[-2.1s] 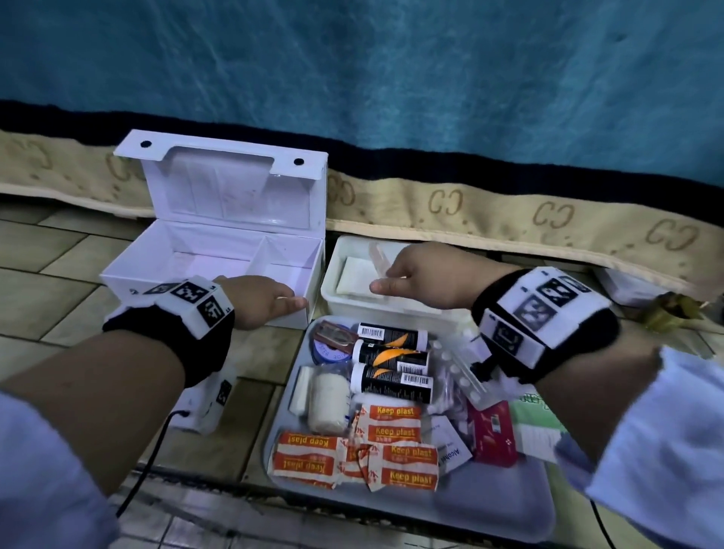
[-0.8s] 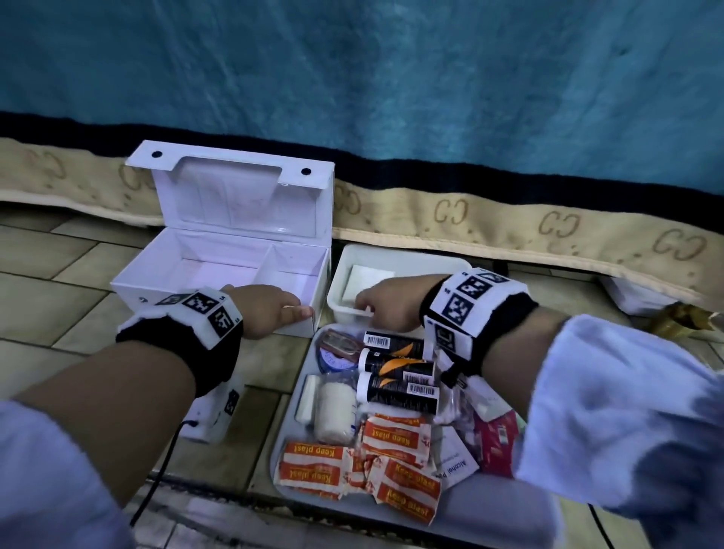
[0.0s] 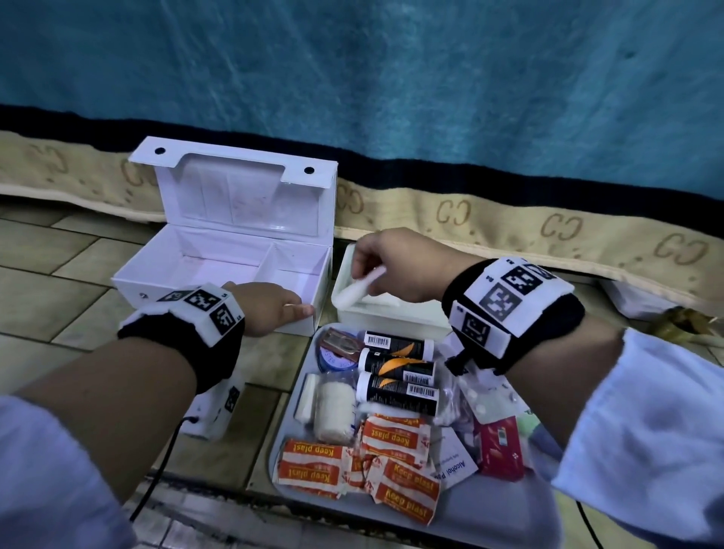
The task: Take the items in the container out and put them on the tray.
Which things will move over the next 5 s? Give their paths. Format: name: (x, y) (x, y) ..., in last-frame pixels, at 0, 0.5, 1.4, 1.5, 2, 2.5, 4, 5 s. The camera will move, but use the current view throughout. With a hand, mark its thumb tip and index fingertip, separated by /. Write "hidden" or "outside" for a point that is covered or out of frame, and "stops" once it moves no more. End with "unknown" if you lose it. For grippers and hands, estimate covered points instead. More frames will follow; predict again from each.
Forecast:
long white gauze roll: (359, 288) (307, 398) (293, 402) (293, 402) (293, 394) stops
square white gauze packet: (370, 284) (370, 284) (370, 284) (370, 284) (371, 282) (372, 281) (497, 362) (497, 362)
left hand: (312, 302)/(286, 324) (311, 305)/(292, 323) (312, 305)/(291, 324) (312, 305)/(292, 322) (312, 304)/(292, 323) (312, 305)/(293, 322) (400, 304)/(392, 304) (430, 325)/(431, 326)
right hand: (370, 286)/(358, 279) (315, 374)/(285, 384) (299, 377)/(289, 377) (300, 373)/(284, 375) (374, 279)/(346, 288) (418, 294)/(385, 292) (530, 379)/(530, 369) (565, 409)/(565, 382)

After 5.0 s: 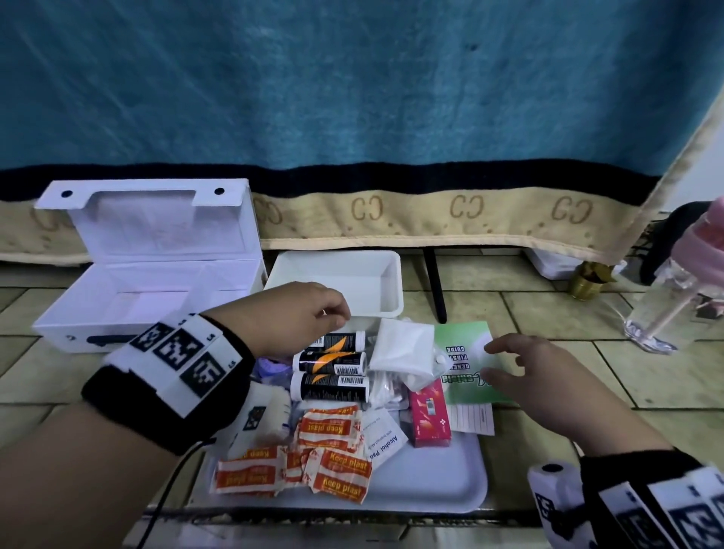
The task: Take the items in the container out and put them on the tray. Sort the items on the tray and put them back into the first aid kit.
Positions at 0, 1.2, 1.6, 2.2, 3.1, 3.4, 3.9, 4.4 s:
black and orange tablet tube: (330, 387) (301, 388) (297, 360) (306, 275) (141, 252) (140, 274) (113, 312) (97, 317)
black and orange tablet tube: (330, 362) hidden hidden (271, 259) (76, 305) (81, 321) stops
left hand: (345, 316)/(351, 317) (284, 424)/(275, 352) (289, 419)/(275, 365) (274, 315)/(275, 303) (74, 299)/(95, 285) (62, 311)/(96, 301) (62, 298)/(86, 279) (77, 343)/(100, 300)
right hand: (480, 371)/(482, 347) (308, 401)/(307, 350) (305, 375)/(305, 348) (275, 277)/(267, 275) (138, 220)/(150, 241) (135, 287)/(141, 268) (133, 314)/(112, 319) (146, 304)/(127, 303)

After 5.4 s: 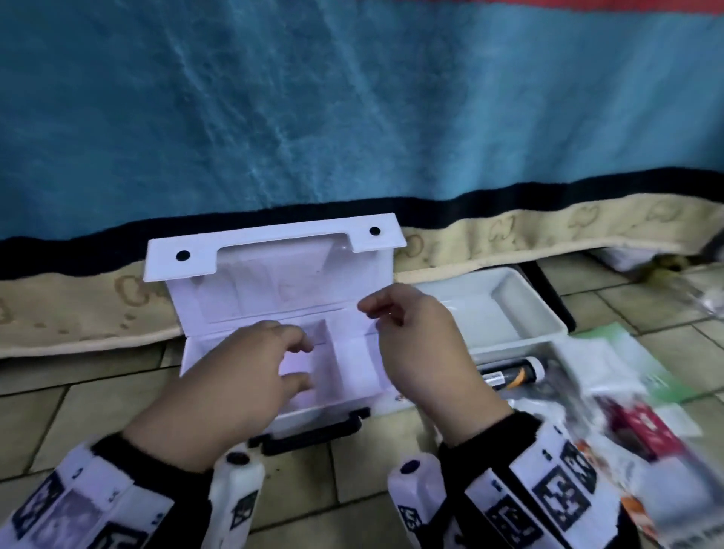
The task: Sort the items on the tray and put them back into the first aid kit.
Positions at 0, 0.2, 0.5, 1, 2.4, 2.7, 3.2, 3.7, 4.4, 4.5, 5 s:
long white gauze roll: (461, 474) (461, 474) (461, 474) (461, 474) (461, 474) (461, 474) (461, 474) (461, 474) (399, 468) (469, 427) hidden
black and orange tablet tube: (509, 375) (509, 375) (509, 375) (529, 372) (533, 343) (511, 328) (433, 294) (343, 310) (347, 301) (350, 293) (353, 308)
pink Bacidin box: (645, 428) (644, 427) (642, 425) (640, 422) (718, 405) outside (570, 314) (383, 346) (372, 331) (373, 323) (380, 314)
left hand: (322, 368)/(325, 340) (419, 360)/(423, 340) (517, 358)/(509, 355) (512, 371)/(509, 371) (518, 357)/(515, 333) (502, 346)/(491, 324) (464, 306)/(443, 309) (360, 319)/(367, 316) (367, 310)/(370, 301) (368, 302)/(371, 291) (376, 323)/(376, 303)
right hand: (391, 320)/(355, 308) (540, 317)/(518, 306) (636, 402)/(629, 397) (648, 428)/(664, 423) outside outside (604, 341)/(628, 335) (381, 395)/(414, 390) (388, 458)/(430, 495) (466, 435)/(520, 465) (433, 346)/(438, 339)

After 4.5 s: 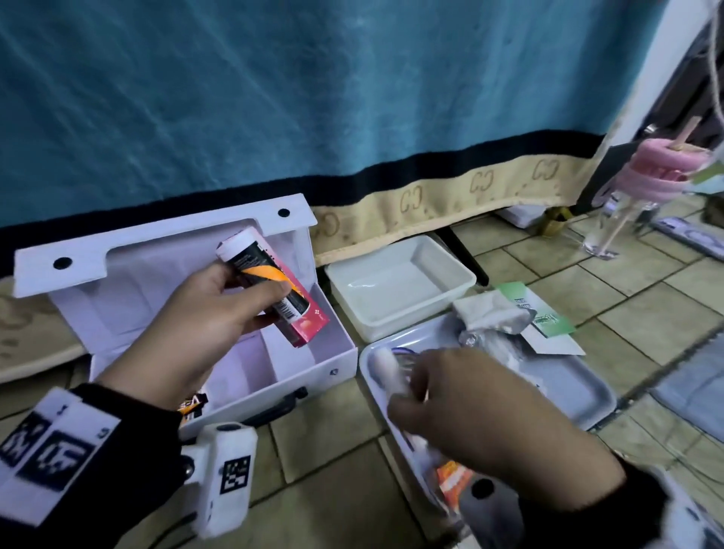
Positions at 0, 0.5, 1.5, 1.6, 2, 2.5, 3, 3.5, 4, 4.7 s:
long white gauze roll: (395, 383) hidden hidden hidden (439, 369) stops
black and orange tablet tube: (265, 276) (265, 290) (178, 404) (177, 405) (183, 403) (188, 403) (188, 402) (188, 403) (196, 403) (148, 410)
pink Bacidin box: (294, 303) (294, 291) (182, 369) (180, 368) (170, 377) (172, 378) (176, 377) (172, 379) (172, 377) (181, 370)
left hand: (282, 282)/(285, 271) (285, 299)/(285, 280) (159, 445)/(144, 410) (140, 491)/(141, 431) (182, 537)/(186, 461) (129, 446)/(184, 362) (116, 501)/(189, 414) (112, 496)/(185, 411) (147, 524)/(182, 409) (322, 353)/(333, 319)
right hand: (384, 387)/(432, 402) (349, 313)/(356, 306) (234, 366)/(187, 354) (235, 369)/(189, 347) (229, 369)/(183, 349) (227, 364)/(180, 353) (207, 376)/(180, 352) (227, 369)/(168, 349) (229, 365)/(172, 349) (438, 306)/(396, 261)

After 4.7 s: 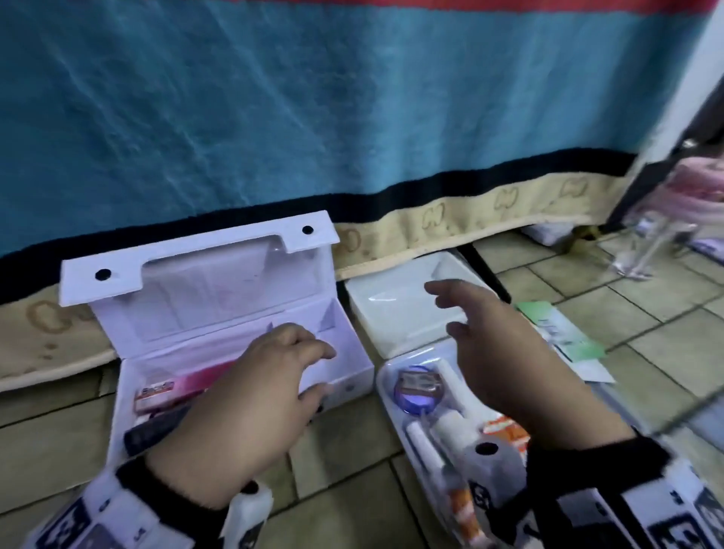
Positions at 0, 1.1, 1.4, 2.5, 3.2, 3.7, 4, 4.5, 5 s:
blister pack of round pills: hidden (547, 344) (532, 337) (473, 311) (452, 311) (448, 312) (439, 306) (210, 268) (150, 343)
blister pack of oval pills: hidden hidden hidden hidden hidden hidden (535, 307) (344, 274) (213, 350)
left hand: (340, 371)/(352, 336) (529, 377)/(543, 364) (518, 367)/(521, 348) (461, 299)/(446, 279) (439, 302)/(423, 280) (437, 302)/(423, 282) (423, 296)/(416, 281) (204, 259)/(195, 228) (130, 347)/(124, 342)
right hand: (458, 328)/(416, 281) (594, 353)/(578, 331) (543, 334)/(545, 331) (505, 361)/(509, 340) (506, 347)/(500, 344) (510, 335)/(506, 325) (537, 284)/(525, 286) (350, 261)/(356, 267) (214, 333)/(218, 332)

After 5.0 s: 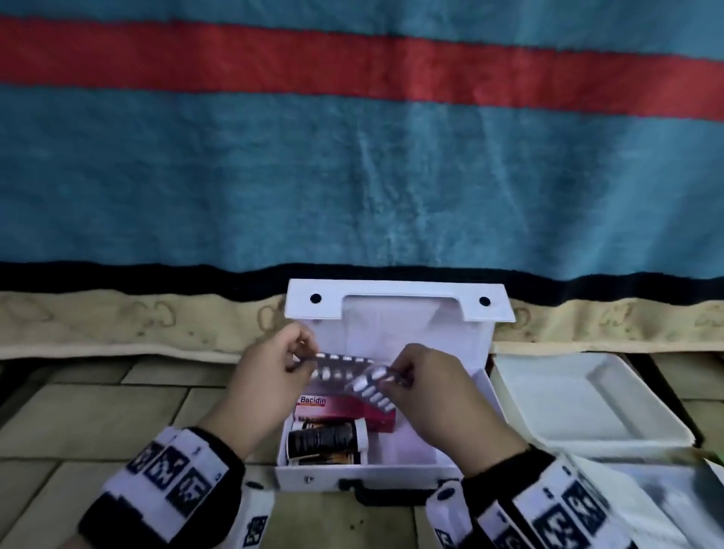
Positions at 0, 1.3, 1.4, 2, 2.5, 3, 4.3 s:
blister pack of round pills: (336, 367) (319, 382) (317, 383) hidden hidden hidden hidden
blister pack of oval pills: (376, 388) (347, 382) (342, 381) (324, 382) (340, 382) stops
left hand: (313, 361)/(318, 359) (316, 366)/(312, 363) (314, 363)/(311, 358) (311, 364)/(314, 361) (312, 370)/(316, 365) (333, 392)/(331, 378) (344, 422)/(370, 396)
right hand: (385, 374)/(387, 374) (358, 359)/(357, 354) (355, 360)/(347, 353) (351, 363)/(340, 370) (367, 354)/(352, 362) (399, 385)/(375, 376) (472, 413)/(449, 370)

